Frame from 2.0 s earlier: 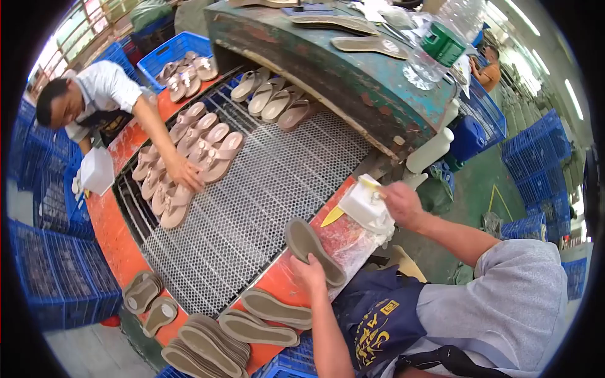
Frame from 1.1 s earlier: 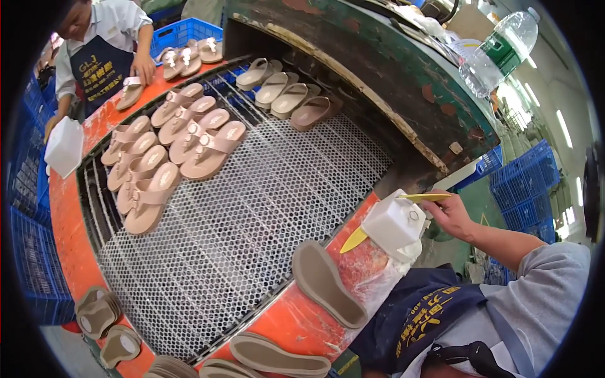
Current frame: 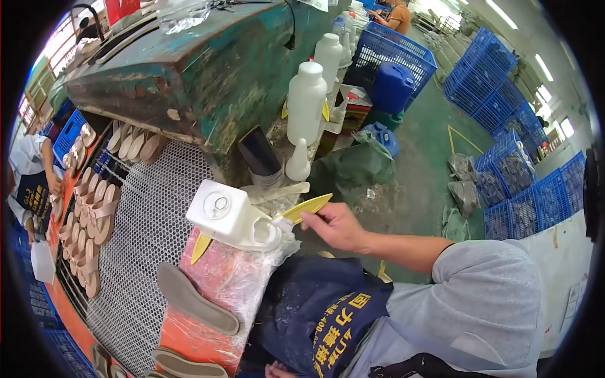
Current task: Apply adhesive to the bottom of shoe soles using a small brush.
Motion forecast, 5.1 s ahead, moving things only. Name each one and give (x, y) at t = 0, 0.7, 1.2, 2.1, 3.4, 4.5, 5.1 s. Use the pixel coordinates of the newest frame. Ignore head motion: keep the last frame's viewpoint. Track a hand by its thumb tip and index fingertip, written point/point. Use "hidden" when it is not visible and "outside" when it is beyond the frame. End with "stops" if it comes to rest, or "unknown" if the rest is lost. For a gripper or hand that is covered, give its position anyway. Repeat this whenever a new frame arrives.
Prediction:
yellow glue brush: (304, 210) (265, 225) (288, 206) (191, 279) (235, 331) (190, 275) (163, 262)
grey-brown shoe sole: (196, 299) (197, 315) (199, 304) (213, 312) (203, 316) (203, 320) (200, 314)
left hand: (257, 360)/(255, 357) (237, 332)/(215, 334) (234, 358)/(215, 362) (258, 325)/(221, 347) (275, 377)/outside (238, 340)/(199, 354) (236, 332)/(193, 347)
right hand: (307, 217)/(305, 224) (271, 232)/(282, 235) (292, 212)/(300, 224) (193, 284)/(201, 288) (244, 334)/(259, 335) (194, 275)/(203, 284) (168, 268)/(178, 275)

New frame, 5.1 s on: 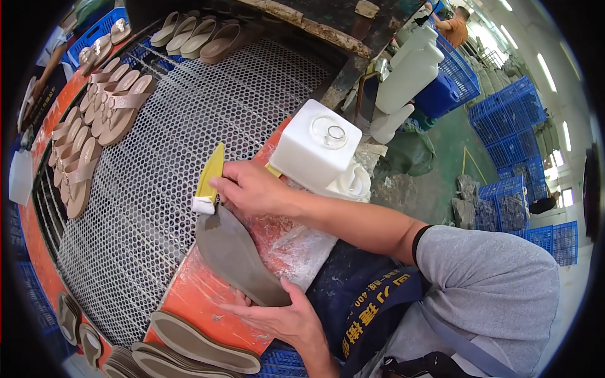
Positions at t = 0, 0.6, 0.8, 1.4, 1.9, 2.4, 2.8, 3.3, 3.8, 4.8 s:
yellow glue brush: (209, 178) (203, 184) (221, 167) (255, 271) (292, 290) (273, 239) (233, 197) (203, 210) (193, 237) (278, 306)
grey-brown shoe sole: (238, 257) (238, 261) (234, 268) (207, 311) (207, 311) (207, 311) (207, 311) (207, 311) (207, 311) hidden
grey-brown shoe sole: hidden hidden hidden (243, 268) (243, 268) (243, 268) (241, 267) (241, 271) (246, 278) (203, 320)
left hand: (281, 285)/(223, 302) (278, 289)/(220, 306) (270, 298)/(214, 316) (261, 355)/(226, 371) (265, 359)/(232, 372) (264, 350)/(228, 363) (282, 293)/(229, 307) (281, 294)/(224, 306) (280, 297)/(223, 309) (241, 358)/(206, 370)
right hand: (215, 188)/(223, 200) (211, 186)/(219, 199) (225, 185)/(230, 202) (271, 279)/(283, 289) (306, 296)/(321, 298) (282, 244)/(288, 258) (240, 194)/(245, 213) (208, 197)/(218, 213) (195, 220)/(206, 228) (280, 297)/(293, 306)

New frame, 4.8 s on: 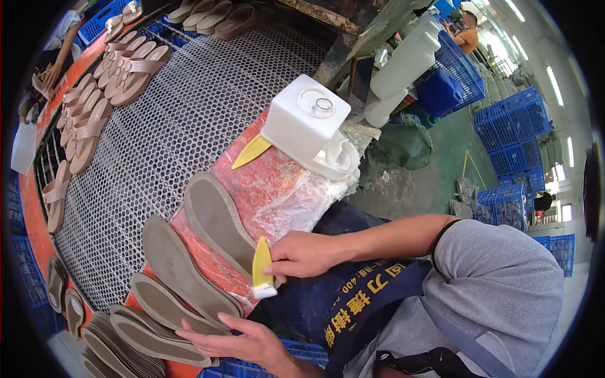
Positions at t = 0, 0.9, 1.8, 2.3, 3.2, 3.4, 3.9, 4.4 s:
yellow glue brush: (262, 268) (250, 204) (192, 155) (177, 202) (248, 185) (250, 195) (314, 123) (304, 135)
grey-brown shoe sole: (225, 227) (225, 227) (220, 228) (226, 240) (216, 234) (217, 237) (172, 271) (175, 259)
left hand: (218, 321)/(179, 328) (231, 309)/(185, 315) (259, 262)/(201, 269) (258, 265)/(201, 272) (255, 266)/(202, 273) (254, 268)/(201, 275) (210, 287)/(168, 301) (210, 283)/(186, 295)
right hand: (264, 258)/(277, 270) (259, 211)/(263, 224) (198, 167)/(208, 182) (183, 201)/(200, 210) (256, 196)/(257, 209) (258, 204)/(259, 211) (326, 128)/(316, 107) (343, 172)/(336, 146)

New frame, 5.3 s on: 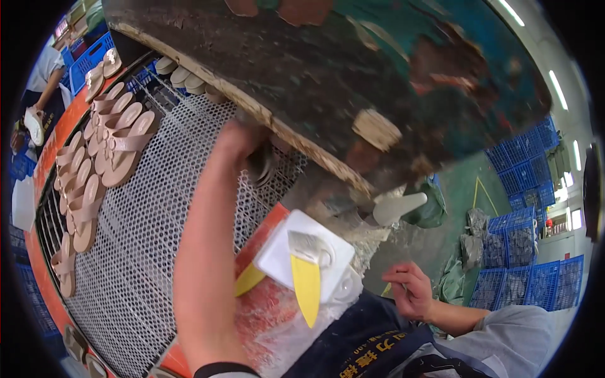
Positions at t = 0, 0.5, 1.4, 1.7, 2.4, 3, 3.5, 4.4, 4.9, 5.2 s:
yellow glue brush: (305, 281) (305, 281) (305, 281) (305, 281) (305, 281) (305, 281) (305, 281) (305, 284) (355, 237) (391, 273)
grey-brown shoe sole: (260, 163) (290, 129) stops
grey-brown shoe sole: outside outside outside outside outside hidden hidden (231, 351) (224, 352) (221, 347)
stack of grey-brown soles: hidden hidden outside outside (174, 375) (213, 348) (204, 364) (231, 340) (225, 341) (224, 338)
left hand: (264, 121)/(258, 118) (250, 143)/(239, 143) outside outside outside/(165, 375) (234, 376)/(190, 367) (225, 373)/(185, 375) (215, 346)/(213, 335) (208, 349)/(209, 339) (204, 342)/(203, 333)
right hand: (395, 286)/(385, 282) (384, 285)/(374, 282) outside (201, 376)/(194, 369) (196, 374)/(183, 357) (202, 336)/(186, 305) (188, 357)/(173, 332) (319, 285)/(306, 275) (355, 253)/(354, 245) (385, 281)/(381, 283)

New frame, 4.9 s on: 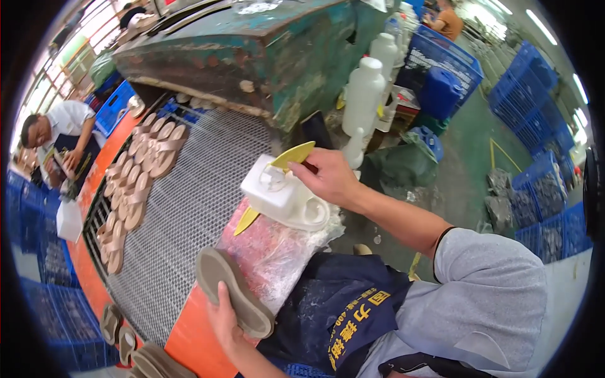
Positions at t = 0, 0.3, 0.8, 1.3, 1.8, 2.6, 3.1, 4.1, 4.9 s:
yellow glue brush: (290, 158) (339, 189) (323, 204) (336, 193) (246, 257) (215, 265) (248, 320) (236, 289) (197, 249)
left hand: (220, 287)/(225, 287) (219, 285)/(222, 285) (206, 305)/(212, 289) (207, 310)/(212, 293) (265, 335)/(229, 326) (281, 322)/(245, 322) (278, 327)/(241, 326) (286, 329)/(239, 330) (272, 334)/(234, 331)
right hand: (299, 172)/(300, 169) (341, 199)/(342, 205) (327, 210)/(330, 213) (340, 201)/(341, 208) (253, 261)/(258, 268) (222, 269)/(233, 278) (254, 319)/(263, 324) (245, 280)/(251, 289) (201, 241)/(210, 250)

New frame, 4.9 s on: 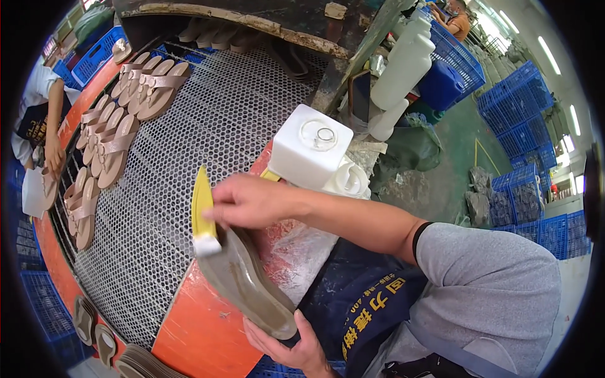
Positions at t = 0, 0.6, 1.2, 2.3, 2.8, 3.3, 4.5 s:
yellow glue brush: (202, 212) (186, 248) (233, 259) (278, 286) (243, 205) (203, 195) (227, 254)
grey-brown shoe sole: (246, 282) (248, 291) (194, 338) (195, 349) stops
grey-brown shoe sole: hidden hidden (247, 279) (241, 282) (245, 286) (243, 286) (200, 330)
stack of grey-brown soles: (253, 278) (255, 287) (254, 279) (248, 280) (253, 284) (251, 283) (249, 289)
left hand: (293, 316)/(249, 319) (294, 319)/(249, 320) (278, 347)/(237, 358) (296, 322)/(264, 323) (298, 316)/(251, 324) (290, 324)/(250, 326) (278, 355)/(241, 364)
right hand: (209, 201)/(219, 212) (188, 230)/(203, 234) (245, 268)/(257, 275) (289, 290)/(300, 296) (249, 210)/(255, 224) (212, 199)/(221, 211) (239, 262)/(253, 273)

